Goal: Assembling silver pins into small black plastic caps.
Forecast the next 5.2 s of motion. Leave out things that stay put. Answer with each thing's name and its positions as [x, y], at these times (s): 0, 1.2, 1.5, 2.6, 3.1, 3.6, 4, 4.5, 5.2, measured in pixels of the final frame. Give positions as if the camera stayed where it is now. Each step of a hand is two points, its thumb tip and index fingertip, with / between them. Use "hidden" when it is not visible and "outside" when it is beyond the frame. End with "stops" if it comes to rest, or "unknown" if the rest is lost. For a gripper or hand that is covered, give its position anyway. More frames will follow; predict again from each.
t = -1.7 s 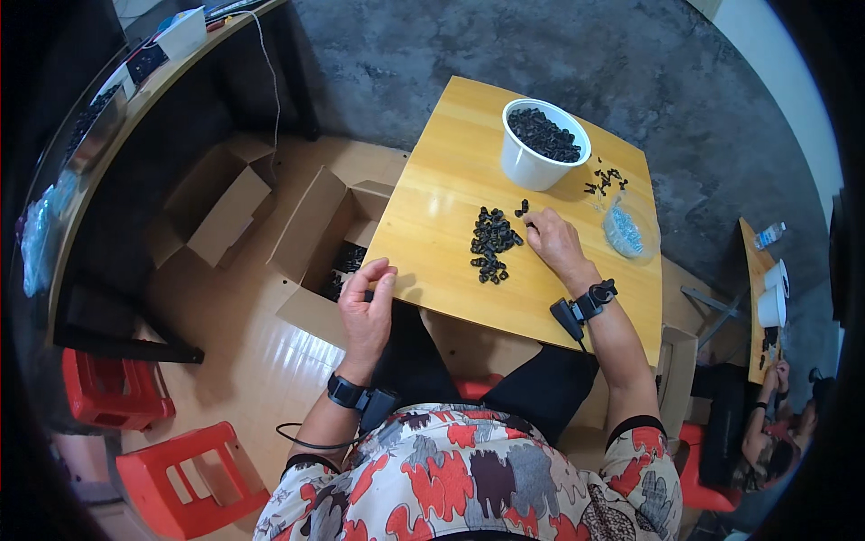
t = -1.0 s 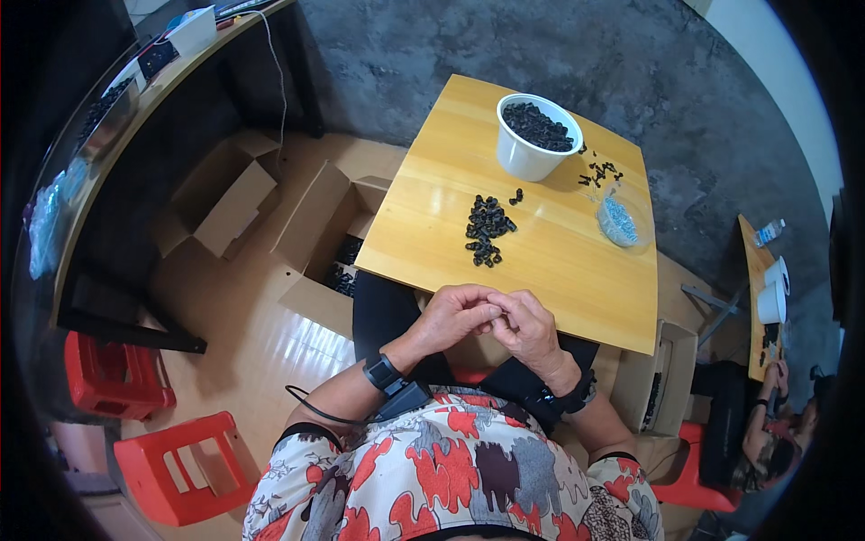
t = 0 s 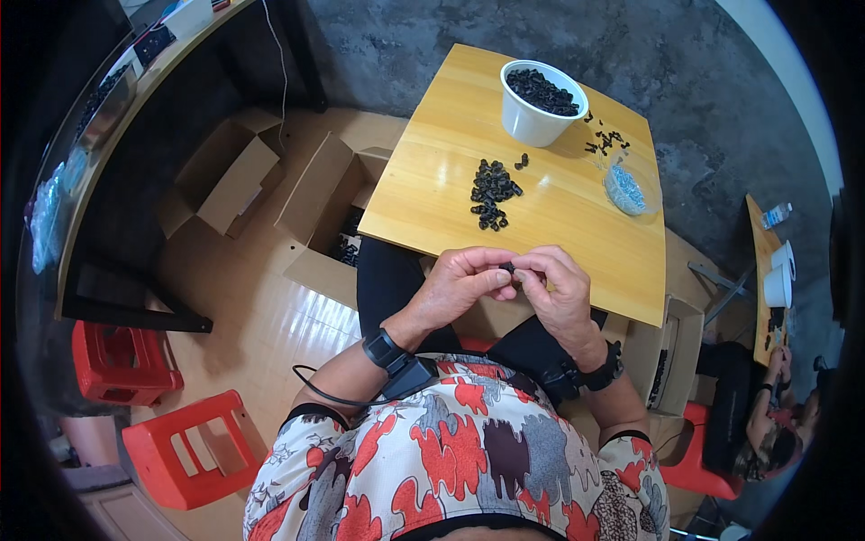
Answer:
small black plastic cap: [507, 268] [506, 209] [469, 200] [401, 230] [413, 237] [445, 232] [479, 244] [488, 264] [482, 263]
small silver pin: [515, 272] hidden hidden hidden [426, 158] [454, 195] [484, 239] hidden hidden
left hand: [503, 274]/[516, 261] [502, 212]/[511, 203] [467, 204]/[475, 195] [396, 233]/[404, 223] [407, 241]/[416, 230] [438, 236]/[446, 223] [473, 249]/[483, 235] [487, 267]/[498, 257] [478, 266]/[489, 258]
right hand: [525, 270]/[521, 262] [532, 221]/[527, 207] [548, 232]/[546, 224] [420, 155]/[422, 157] [439, 153]/[436, 156] [456, 192]/[454, 183] [488, 238]/[489, 232] [499, 267]/[494, 257] [512, 246]/[513, 239]

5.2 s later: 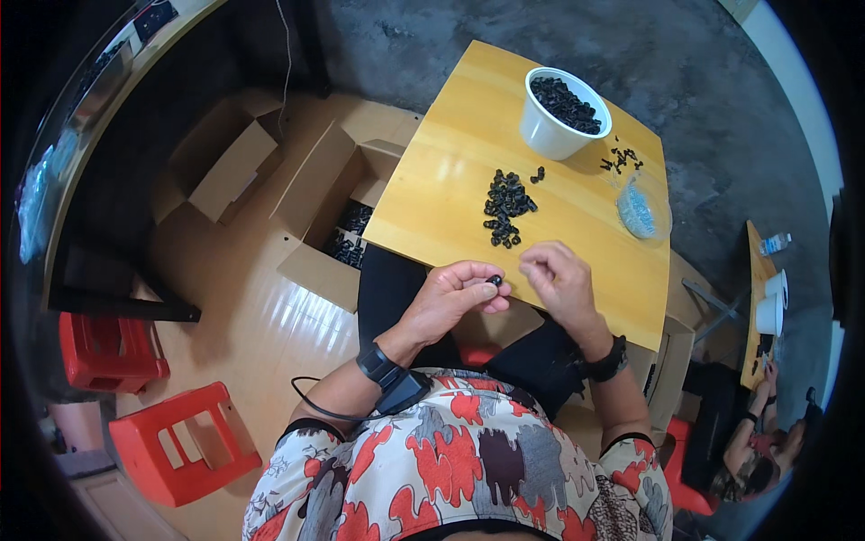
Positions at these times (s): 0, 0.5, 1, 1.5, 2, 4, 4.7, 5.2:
small black plastic cap: [495, 281] [487, 277] [484, 274] [496, 272] [510, 270] [522, 273] [521, 272] [528, 283]
small black plastic insert: [541, 172] [541, 172] [543, 172] [559, 200] [539, 268] hidden hidden [535, 286]
right hand: [527, 266]/[528, 258] [537, 214]/[542, 203] [549, 177]/[547, 169] [558, 208]/[561, 203] [540, 270]/[539, 251] [514, 288]/[523, 258] [514, 290]/[525, 256] [523, 289]/[542, 267]

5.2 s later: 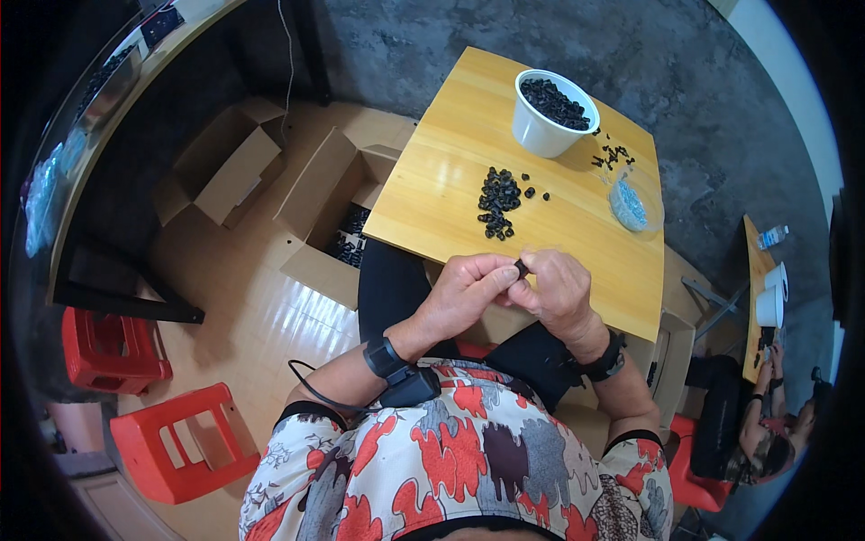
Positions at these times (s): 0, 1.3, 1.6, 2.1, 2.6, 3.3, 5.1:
bunch of silver pins: hidden hidden hidden hidden [620, 199] [626, 194] [575, 228]
left hand: [512, 270]/[526, 273] [357, 211]/[364, 218] [340, 209]/[329, 204] [381, 199]/[383, 190] [442, 210]/[442, 203] stops
right hand: [513, 275]/[530, 253] [537, 232]/[539, 224] [554, 200]/[555, 191] [632, 209]/[637, 204] [620, 205]/[625, 187] [625, 200]/[626, 199] [614, 230]/[614, 220]

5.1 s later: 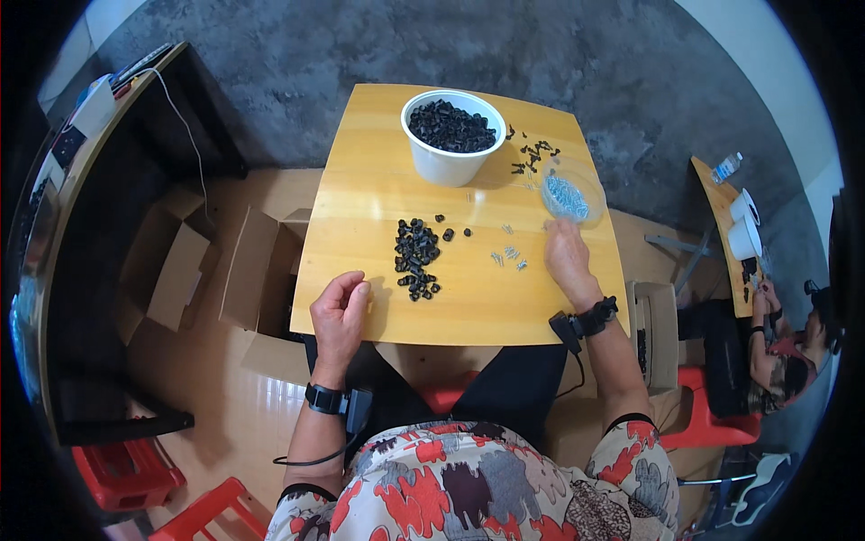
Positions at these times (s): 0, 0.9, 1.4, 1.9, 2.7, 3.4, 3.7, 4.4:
bunch of silver pins: hidden hidden hidden hidden hidden [562, 195] [575, 190] [510, 246]
right hand: [553, 236]/[550, 225] [493, 206]/[487, 200] [461, 215]/[444, 207] [528, 181]/[524, 177] [527, 228]/[519, 222] [559, 201]/[563, 185] [573, 192]/[573, 188] [514, 248]/[511, 242]

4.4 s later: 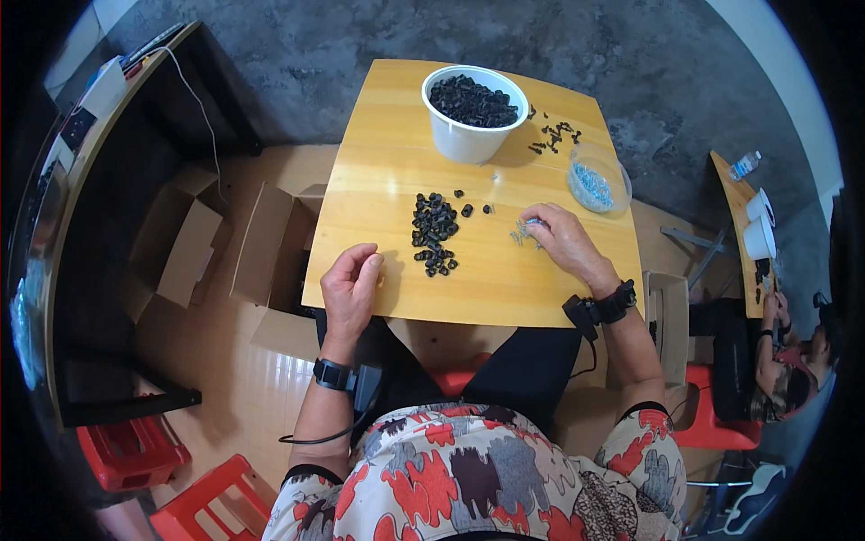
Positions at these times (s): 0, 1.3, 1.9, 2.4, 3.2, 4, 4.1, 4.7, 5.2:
small black plastic cap: [468, 211] [468, 211] [468, 211] [468, 211] [467, 208] [469, 319] [469, 322] [464, 325] [451, 326]
left hand: [376, 258]/[376, 250] [379, 259]/[378, 249] [379, 258]/[377, 249] [381, 258]/[379, 247] [381, 258]/[379, 247] [456, 312]/[464, 303] [460, 316]/[468, 307] [454, 330]/[466, 319] [448, 329]/[456, 325]
right hand: [534, 227]/[531, 221] [493, 181]/[478, 167] [499, 224]/[496, 216] [463, 242]/[460, 239] [478, 214]/[473, 207] [469, 321]/[467, 291] [471, 326]/[466, 297] [468, 327]/[469, 310] [477, 272]/[479, 264]

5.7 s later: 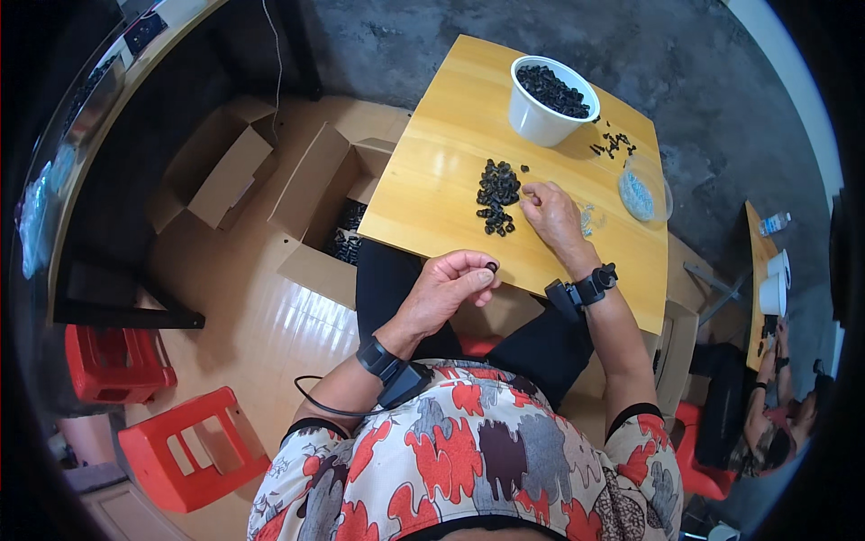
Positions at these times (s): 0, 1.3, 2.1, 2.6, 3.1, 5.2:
small black plastic cap: [491, 268] [495, 277] [492, 284] [487, 276] [485, 279] [525, 281]
small black plastic insert: [546, 189] [546, 189] [546, 189] [546, 189] [543, 186] [549, 278]
small silver pin: [523, 195] [499, 276] [495, 284] hidden hidden hidden
left hand: [487, 272]/[495, 266] [495, 284]/[502, 278] [491, 291]/[500, 281] [483, 284]/[491, 278] [482, 287]/[490, 281] [516, 289]/[525, 278]
right hand: [525, 203]/[527, 196] [504, 280]/[502, 271] [506, 283]/[503, 276] [519, 257]/[517, 244] [551, 191]/[548, 185] [549, 283]/[552, 274]

